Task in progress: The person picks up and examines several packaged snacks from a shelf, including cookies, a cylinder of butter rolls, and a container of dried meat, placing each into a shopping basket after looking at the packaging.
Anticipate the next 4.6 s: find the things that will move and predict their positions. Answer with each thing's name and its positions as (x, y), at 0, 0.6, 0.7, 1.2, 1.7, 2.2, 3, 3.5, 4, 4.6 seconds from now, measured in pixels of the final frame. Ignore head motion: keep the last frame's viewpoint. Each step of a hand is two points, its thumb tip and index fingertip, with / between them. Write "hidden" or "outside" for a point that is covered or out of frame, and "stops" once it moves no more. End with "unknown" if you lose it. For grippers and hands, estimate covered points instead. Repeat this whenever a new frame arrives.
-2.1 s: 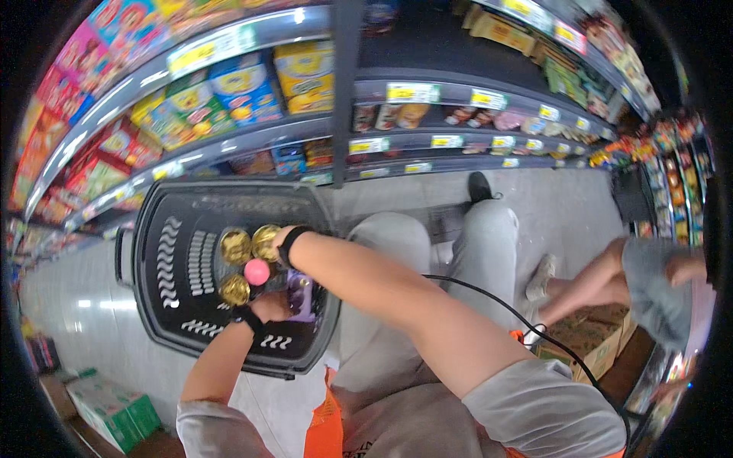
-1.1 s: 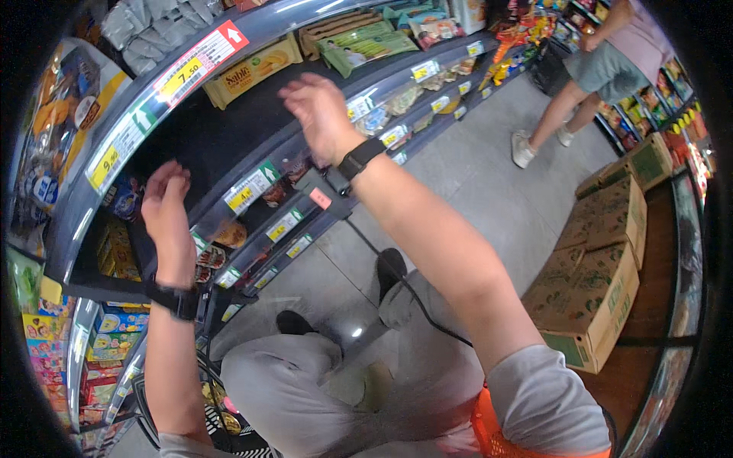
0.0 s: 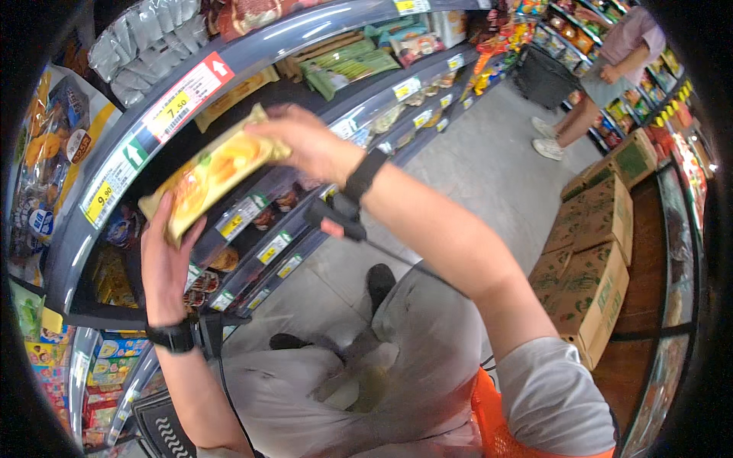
yellow Sablé cookie pack: (214, 172) (282, 229) (281, 229) (277, 222) (286, 223) (283, 239) (270, 225) (264, 219) (262, 221) (263, 228)
left hand: (165, 195)/(178, 185) (254, 248)/(249, 234) (251, 249)/(246, 235) (253, 269)/(216, 221) (258, 269)/(232, 229) (247, 282)/(208, 233) (248, 268)/(213, 236) (237, 260)/(196, 232) (238, 263)/(202, 235) (220, 261)/(218, 245)
right hand: (253, 123)/(253, 120) (309, 213)/(305, 203) (308, 211)/(304, 201) (306, 193)/(303, 188) (319, 200)/(309, 179) (342, 177)/(319, 188) (325, 183)/(309, 152) (322, 224)/(303, 167) (322, 218)/(306, 163) (317, 214)/(319, 200)

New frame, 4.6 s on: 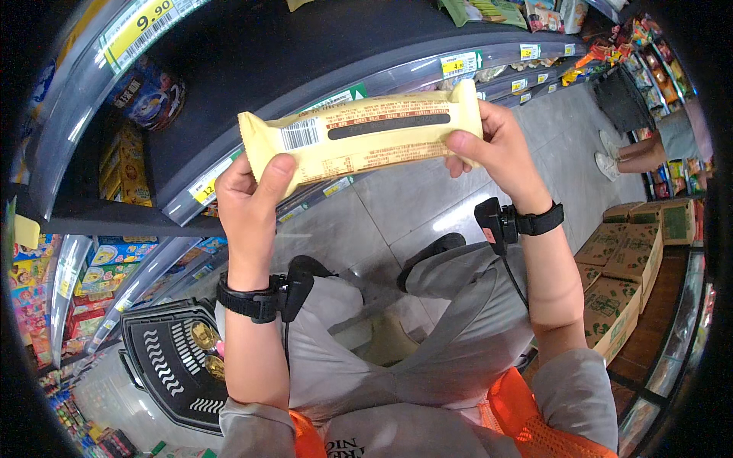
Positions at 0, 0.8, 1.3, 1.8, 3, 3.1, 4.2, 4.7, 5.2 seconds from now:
yellow Sablé cookie pack: (364, 134) (398, 139) (332, 139) (371, 122) (362, 129) (362, 128) (335, 121) (334, 127) (323, 134)
left hand: (290, 161)/(287, 141) (356, 226)/(350, 184) (343, 163)/(336, 140) (262, 149)/(300, 123) (256, 156)/(290, 121) (255, 156)/(290, 121) (227, 155)/(269, 116) (217, 164)/(248, 112) (288, 155)/(286, 119)
right hand: (442, 139)/(439, 124) (449, 119)/(453, 86) (399, 182)/(404, 99) (481, 101)/(479, 57) (473, 106)/(476, 62) (473, 106)/(476, 62) (440, 122)/(432, 88) (463, 119)/(448, 110) (450, 101)/(470, 47)

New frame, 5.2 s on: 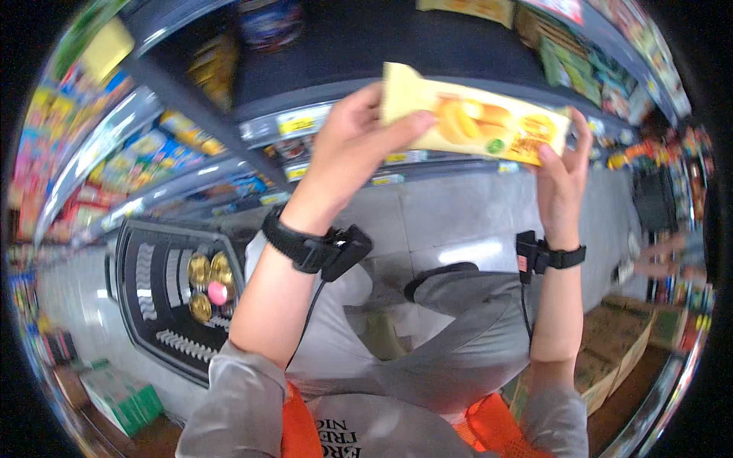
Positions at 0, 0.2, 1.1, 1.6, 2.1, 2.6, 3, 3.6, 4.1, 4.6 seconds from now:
yellow Sablé cookie pack: (475, 120) (405, 150) (230, 317) (254, 303) (223, 352) hidden hidden hidden hidden hidden
yellow Sablé cookie pack: (464, 8) (464, 8) (464, 8) (464, 8) (464, 8) (466, 1) (458, 13) (477, 99) (470, 150) (452, 135)
left hand: (430, 122)/(426, 94) (365, 164)/(334, 108) (245, 342)/(239, 322) (255, 338)/(252, 322) (283, 300)/(268, 294) (448, 6)/outside (444, 2)/outside (402, 63)/(406, 70) (440, 145)/(436, 129) (402, 106)/(411, 101)
right hand: (546, 143)/(569, 108) (512, 151)/(538, 95) (240, 295)/(247, 279) (178, 294)/(183, 284) (403, 54)/(378, 57) (498, 10)/(523, 6) (486, 9)/outside (539, 103)/(520, 95) (549, 142)/(525, 133) (538, 125)/(508, 117)

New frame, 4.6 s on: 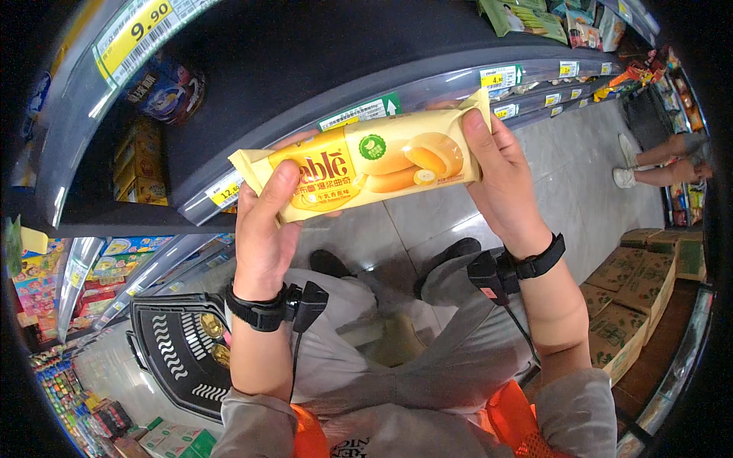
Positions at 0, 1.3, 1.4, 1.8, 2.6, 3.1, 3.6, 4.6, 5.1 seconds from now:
yellow Sablé cookie pack: (364, 163) (369, 158) (370, 159) (373, 156) (375, 157) (388, 142) (380, 143) stops
left hand: (285, 161)/(311, 136) (298, 157)/(317, 146) (297, 157)/(316, 147) (284, 157)/(309, 145) (272, 157)/(302, 144) (248, 191)/(266, 111) (259, 155)/(286, 129) (309, 176)/(288, 121) (304, 168)/(278, 126)
right hand: (473, 109)/(434, 107) (441, 139)/(432, 122) (443, 141)/(433, 124) (462, 136)/(439, 123) (464, 138)/(439, 120) (467, 174)/(463, 96) (455, 157)/(456, 97) (434, 180)/(442, 114) (439, 165)/(454, 99)

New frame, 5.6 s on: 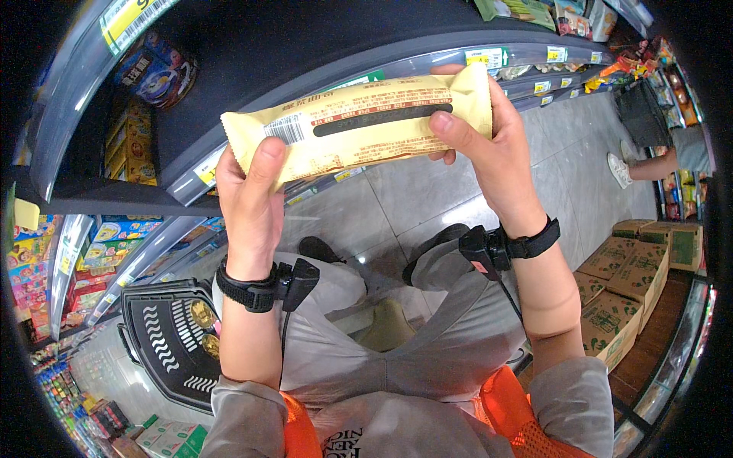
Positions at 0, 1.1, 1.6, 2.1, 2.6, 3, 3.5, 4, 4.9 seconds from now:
yellow Sablé cookie pack: (361, 124) (323, 127) (340, 120) (340, 120) (354, 101) (341, 99) (201, 260) (212, 359) (237, 327)
left hand: (259, 140)/(269, 118) (269, 139)/(294, 108) (244, 142)/(278, 101) (239, 150)/(276, 102) (188, 150)/(224, 84) (250, 135)/(229, 95) (204, 281)/(144, 230) (225, 383)/(215, 366) (250, 349)/(238, 325)
right hand: (431, 116)/(438, 79) (403, 165)/(409, 92) (445, 108)/(457, 61) (450, 106)/(440, 75) (443, 123)/(452, 102) (498, 84)/(479, 39) (363, 149)/(369, 56) (184, 330)/(183, 330) (202, 344)/(193, 330)

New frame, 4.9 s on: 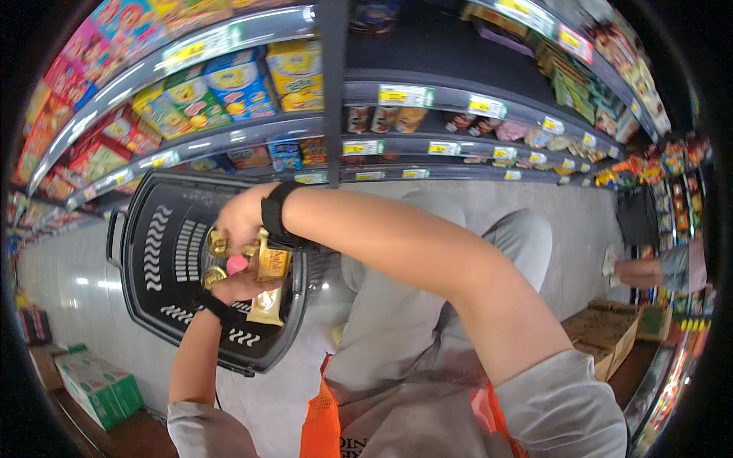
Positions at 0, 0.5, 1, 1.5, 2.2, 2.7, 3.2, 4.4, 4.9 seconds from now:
yellow Sablé cookie pack: (273, 261) (336, 273) hidden hidden hidden hidden hidden hidden hidden
yellow Franzzi butter roll can with pink lid: (409, 119) (409, 119) (406, 121) (418, 121) (519, 165) (510, 159) (491, 147) (514, 152) (508, 151)
left hand: (281, 287)/(267, 263) (383, 183)/(377, 160) (428, 131)/(409, 104) (432, 141)/(416, 110) (514, 179)/(515, 134) (510, 174)/(510, 123) (515, 142)/(489, 115) (519, 144)/(508, 135) (513, 139)/(503, 132)
right hand: (242, 254)/(230, 240) (433, 138)/(423, 136) (419, 120)/(414, 115) (418, 133)/(427, 109) (512, 180)/(546, 143) (511, 173)/(531, 127) (541, 150)/(530, 105) (547, 146)/(525, 119) (539, 142)/(521, 115)

